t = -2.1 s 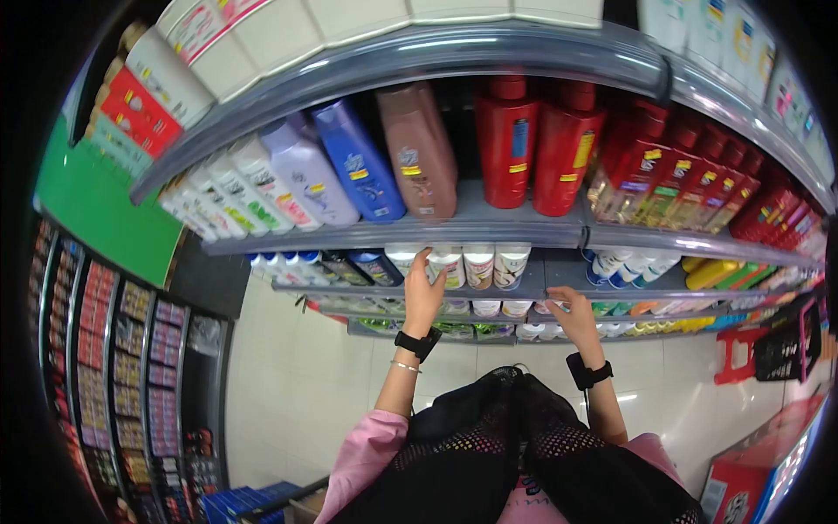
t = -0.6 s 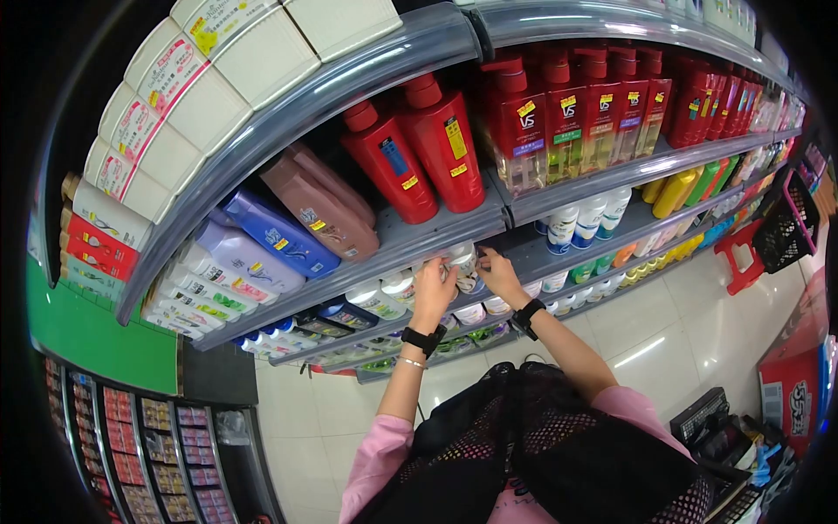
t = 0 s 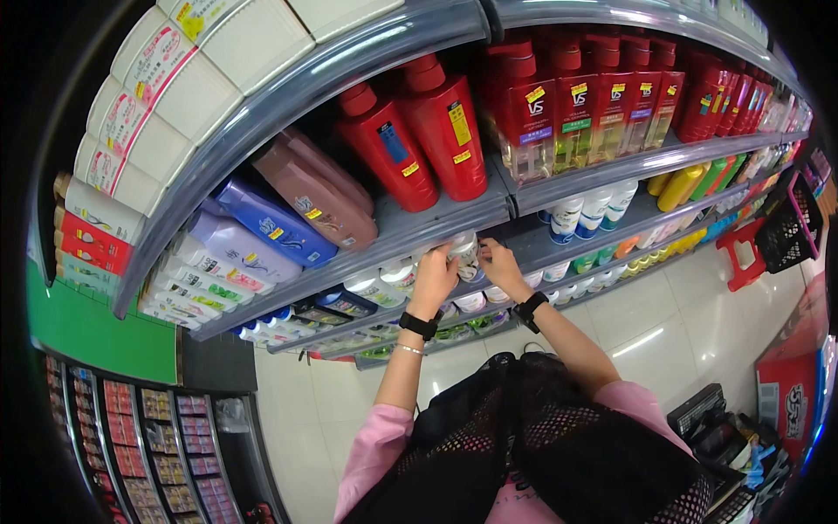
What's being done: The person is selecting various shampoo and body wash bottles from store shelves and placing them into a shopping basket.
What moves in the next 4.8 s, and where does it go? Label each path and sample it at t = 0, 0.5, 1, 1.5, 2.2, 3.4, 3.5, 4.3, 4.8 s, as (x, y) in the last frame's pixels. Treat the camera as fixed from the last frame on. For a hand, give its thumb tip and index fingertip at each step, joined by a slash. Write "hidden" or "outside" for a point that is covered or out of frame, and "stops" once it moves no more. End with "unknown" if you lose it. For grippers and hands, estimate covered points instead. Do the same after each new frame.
left hand: (457, 258)/(452, 239) (456, 256)/(453, 237) (455, 257)/(452, 238) (453, 254)/(449, 239) (450, 257)/(447, 242) (451, 254)/(448, 247) (452, 253)/(449, 245) (447, 256)/(445, 240) (439, 292)/(436, 286)
right hand: (480, 258)/(481, 241) (480, 262)/(484, 240) (477, 265)/(481, 240) (486, 262)/(491, 236) (534, 248)/(535, 239) (575, 194)/(574, 182) (576, 194)/(573, 181) (576, 202)/(574, 190) (580, 279)/(583, 276)

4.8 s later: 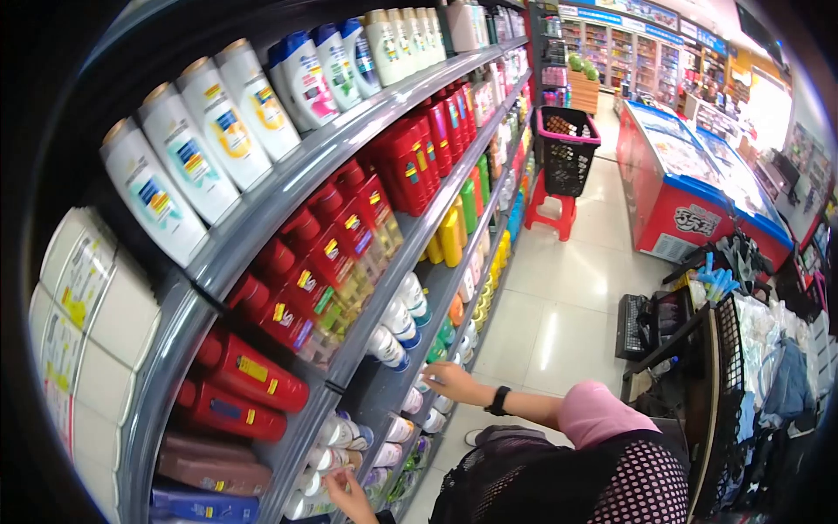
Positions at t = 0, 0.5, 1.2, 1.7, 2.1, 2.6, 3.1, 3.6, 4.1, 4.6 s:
left hand: (348, 474)/(342, 473) outside outside unknown
right hand: (427, 383)/(427, 379) (410, 460)/(412, 453) (397, 476)/(397, 472) unknown

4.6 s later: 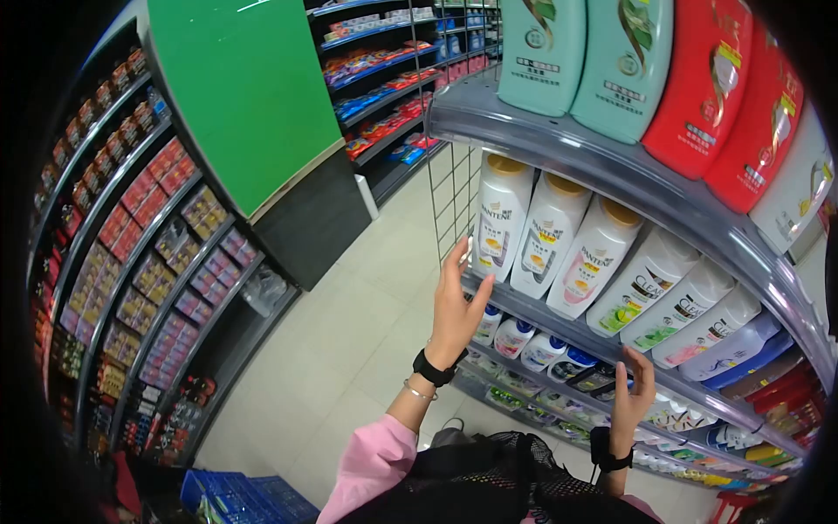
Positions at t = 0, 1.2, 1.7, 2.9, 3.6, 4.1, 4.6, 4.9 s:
left hand: (489, 279)/(465, 241) (516, 258)/(490, 218) (529, 288)/(471, 216) (536, 327)/(538, 286) (544, 338)/(540, 300) (543, 337)/(538, 298) (541, 339)/(542, 305) (549, 350)/(548, 315)
right hand: (620, 366)/(629, 352) (634, 346)/(636, 350) (636, 349)/(644, 355) (619, 363)/(650, 350) (611, 374)/(651, 358) (618, 421)/(654, 404) (623, 493)/(645, 485) (621, 515)/(642, 507)

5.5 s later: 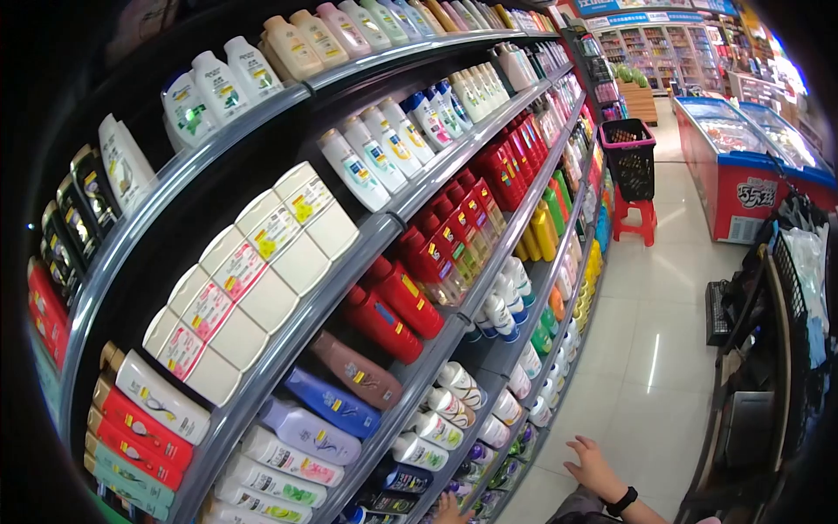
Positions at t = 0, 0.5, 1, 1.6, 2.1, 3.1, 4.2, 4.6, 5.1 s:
left hand: (471, 512)/(451, 497) (503, 382)/(483, 355) (495, 339)/(471, 319) (519, 301)/(491, 285) (530, 280)/(502, 265) (525, 267)/(497, 256) (532, 253)/(505, 241) (534, 254)/(504, 241) unknown
right hand: (566, 466)/(570, 444) (592, 372)/(594, 353) (585, 342)/(584, 326) (611, 276)/(604, 266) (621, 264)/(614, 258) (577, 255)/(570, 252) (597, 240)/(589, 237) (594, 249)/(586, 248) (588, 260)/(581, 260)

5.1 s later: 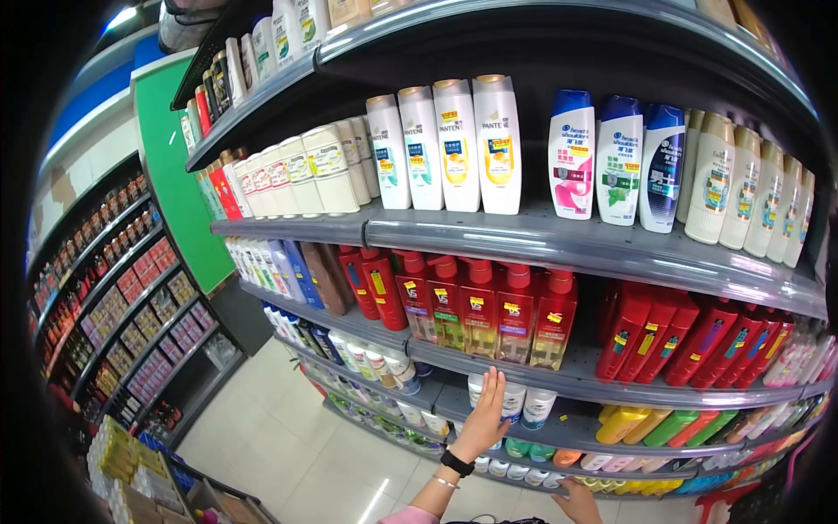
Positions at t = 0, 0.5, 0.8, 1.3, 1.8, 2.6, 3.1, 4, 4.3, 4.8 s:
white and pink Head & Shoulders bottle: (571, 155) (571, 155) (571, 155) (571, 155) (571, 155) (571, 155) (573, 154) (568, 143) (536, 131) (477, 356)
dark blue Head & Shoulders men's bottle: (661, 169) (661, 169) (661, 169) (661, 169) (661, 169) (662, 170) (656, 167) (666, 163) (671, 163) (730, 193)
right hand: (555, 495)/(560, 485) (557, 499)/(566, 486) (565, 498)/(574, 486) outside outside (676, 202)/(690, 164) (658, 219)/(676, 185) (660, 208)/(666, 188) (667, 207)/(670, 187) (723, 213)/(728, 195)

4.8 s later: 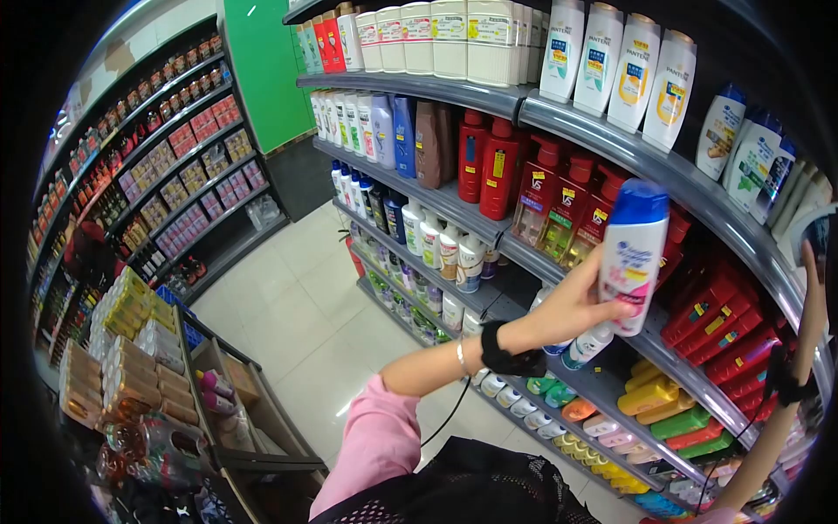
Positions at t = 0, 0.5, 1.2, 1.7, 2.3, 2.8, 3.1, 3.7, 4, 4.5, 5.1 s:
white and pink Head & Shoulders bottle: (631, 258) (486, 394) (324, 397) (237, 327) (251, 266) (275, 223) (292, 203) (305, 200) (307, 204) (308, 211) (314, 229)
dark blue Head & Shoulders men's bottle: (814, 244) (697, 405) (536, 435) (363, 342) (333, 259) (335, 233) (341, 230) (339, 231) (337, 234) (330, 241) (331, 254)
left hand: (632, 314)/(633, 250) (496, 428)/(492, 386) (335, 421)/(333, 399) (244, 348)/(246, 335) (253, 283)/(256, 274) (277, 239)/(279, 231) (292, 216)/(295, 208) (301, 212)/(307, 206) (302, 216)/(309, 209) (301, 225)/(313, 215) (305, 243)/(320, 233)
right hand: (806, 253)/(813, 243) (657, 433)/(686, 406) (496, 459)/(518, 439) (334, 364)/(351, 349) (311, 280)/(324, 268) (316, 248)/(328, 239) (323, 241)/(335, 232) (321, 238)/(334, 231) (319, 240)/(332, 234) (313, 246)/(327, 242) (312, 259)/(325, 254)

